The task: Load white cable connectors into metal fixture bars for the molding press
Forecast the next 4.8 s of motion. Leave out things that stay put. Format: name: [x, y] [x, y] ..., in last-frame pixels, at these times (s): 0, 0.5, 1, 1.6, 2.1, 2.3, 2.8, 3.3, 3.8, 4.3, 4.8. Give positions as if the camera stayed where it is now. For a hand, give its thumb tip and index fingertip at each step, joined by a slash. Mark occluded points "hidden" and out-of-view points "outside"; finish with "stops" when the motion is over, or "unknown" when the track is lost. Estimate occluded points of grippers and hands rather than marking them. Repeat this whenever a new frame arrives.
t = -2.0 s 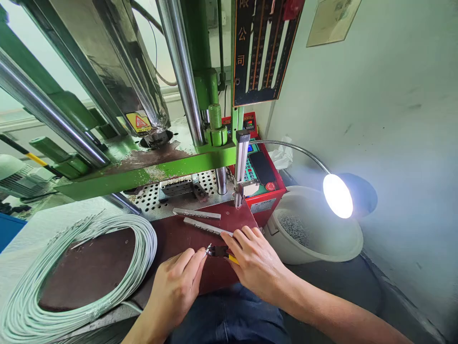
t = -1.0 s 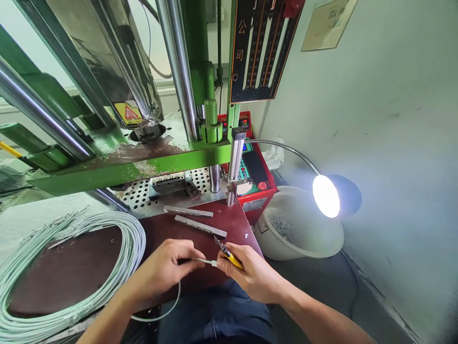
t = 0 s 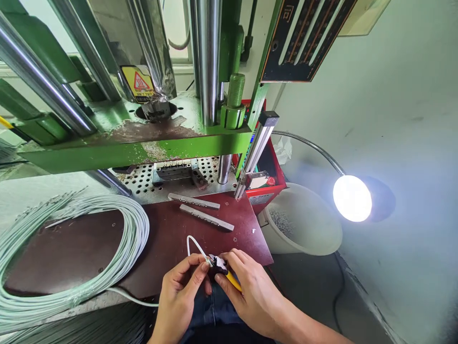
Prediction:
yellow-handled cutters: [227, 272] [229, 273] [227, 274] [226, 272] [224, 273] [226, 266] [232, 257] [235, 265] [229, 266] [226, 272] [224, 271]
single white cable: [189, 239] [187, 238] [187, 238] [185, 237] [184, 236] [187, 236] [193, 236] [188, 239] [183, 238] [180, 239] [179, 240]
left hand: [210, 264]/[213, 264] [211, 268]/[213, 265] [211, 268]/[212, 263] [210, 266]/[211, 262] [207, 266]/[210, 261] [209, 268]/[214, 264] [216, 269]/[216, 267] [209, 257]/[212, 254] [207, 267]/[209, 256] [208, 274]/[211, 257] [206, 272]/[214, 261]
right hand: [219, 278]/[220, 277] [223, 277]/[222, 267] [221, 277]/[222, 272] [220, 274]/[220, 274] [218, 275]/[224, 283] [215, 277]/[223, 292] [218, 267]/[221, 279] [218, 267]/[224, 272] [221, 275]/[221, 268] [220, 277]/[217, 270] [217, 276]/[213, 254]

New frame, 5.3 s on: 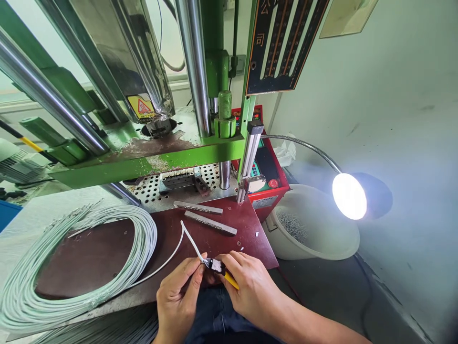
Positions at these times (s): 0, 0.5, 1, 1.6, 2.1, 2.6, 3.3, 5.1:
yellow-handled cutters: [225, 273] [225, 276] [229, 260] [227, 260] [237, 255] [250, 244] [261, 231] hidden
single white cable: [180, 242] [182, 243] [183, 240] [185, 241] [184, 241] [193, 241] [188, 239] outside
long bundle of white cables: [111, 326] [111, 326] [111, 326] [111, 326] [111, 326] hidden hidden outside
left hand: [204, 271]/[210, 259] [208, 270]/[212, 257] [210, 266]/[212, 261] [211, 266]/[213, 253] [211, 264]/[213, 257] [250, 271]/[252, 277] [193, 241]/[189, 238] outside
right hand: [221, 276]/[220, 275] [214, 285]/[220, 291] [216, 268]/[218, 274] [233, 261]/[222, 249] [230, 256]/[226, 252] [248, 245]/[248, 239] [263, 232]/[258, 228] outside

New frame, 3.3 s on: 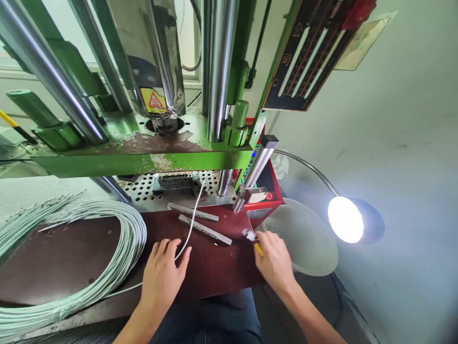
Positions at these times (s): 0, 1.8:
single white cable: [184, 247] outside
left hand: [187, 248]/[181, 244] outside
right hand: [257, 245]/[253, 240] outside

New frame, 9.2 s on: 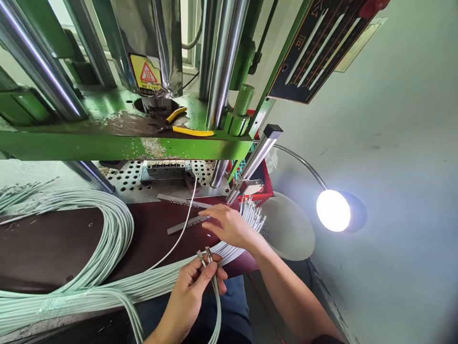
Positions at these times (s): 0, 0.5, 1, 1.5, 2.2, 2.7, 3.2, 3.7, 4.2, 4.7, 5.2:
metal fixture bar: [191, 222] [206, 217] [224, 233] [224, 233] [218, 246] [220, 244] [227, 240] [219, 248] [216, 249] [220, 245] [218, 248]
small bunch of white cables with connectors: [215, 291] [216, 293] [216, 305] [219, 306] [218, 313] [226, 308] [229, 310] [224, 313] [222, 315] [231, 314] [230, 316]
left hand: [220, 265]/[227, 270] [219, 261]/[223, 259] [228, 267]/[228, 279] [229, 270]/[228, 282] [238, 275]/[227, 292] [240, 273]/[234, 281] [233, 269]/[232, 276] [232, 267]/[221, 287] [231, 267]/[221, 286] [233, 271]/[231, 287] [234, 272]/[232, 285]
right hand: [202, 228]/[197, 220] [218, 222]/[219, 219] [224, 259]/[230, 259] [223, 258]/[217, 248] [223, 250]/[210, 240] [226, 248]/[214, 235] [234, 247]/[221, 234] [227, 255]/[212, 242] [224, 257]/[210, 239] [228, 252]/[213, 238] [228, 256]/[213, 243]

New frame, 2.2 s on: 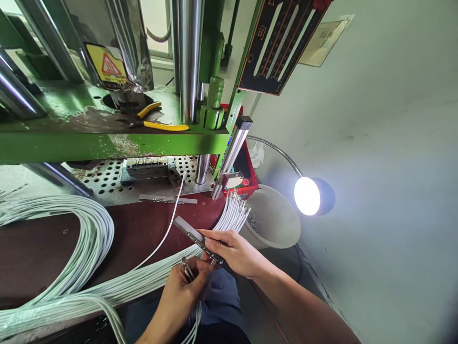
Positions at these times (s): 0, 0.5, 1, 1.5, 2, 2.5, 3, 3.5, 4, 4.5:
metal fixture bar: [200, 240] [202, 237] [208, 234] [199, 242] [197, 243] [201, 239] [198, 242] [208, 232] [204, 237] [201, 239]
small bunch of white cables with connectors: [198, 304] [206, 298] [209, 299] [203, 303] [202, 305] [210, 303] [210, 306] [212, 300] [212, 300] [207, 301]
left hand: [217, 265]/[209, 283] [220, 263]/[216, 272] [212, 260]/[214, 267] [211, 259]/[202, 279] [211, 259]/[203, 278] [212, 262]/[212, 278] [214, 263]/[212, 276] [195, 255]/[203, 250] [203, 253]/[204, 265] [207, 253]/[204, 275]
right hand: [204, 243]/[192, 235] [206, 241]/[196, 230] [214, 239]/[203, 228] [207, 248]/[193, 236] [204, 250]/[191, 234] [208, 245]/[194, 233] [208, 248]/[194, 237] [216, 239]/[203, 226] [212, 243]/[198, 232] [209, 245]/[195, 233]

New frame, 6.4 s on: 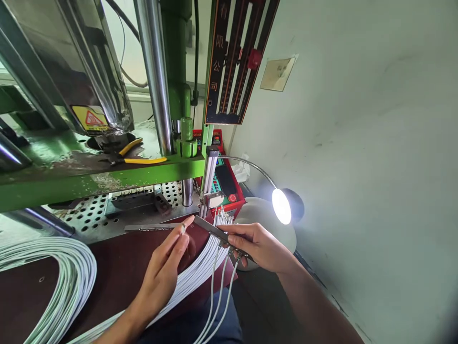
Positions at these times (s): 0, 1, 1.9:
single white cable: [182, 232] [205, 239] [184, 264]
metal fixture bar: [220, 235] [218, 230] [199, 217]
small bunch of white cables with connectors: [221, 290] [219, 291] [212, 281]
left hand: [190, 235]/[196, 230] [212, 247]/[209, 268] [207, 297]/[227, 287]
right hand: [227, 240]/[215, 228] [226, 237]/[212, 224] [207, 222]/[194, 213]

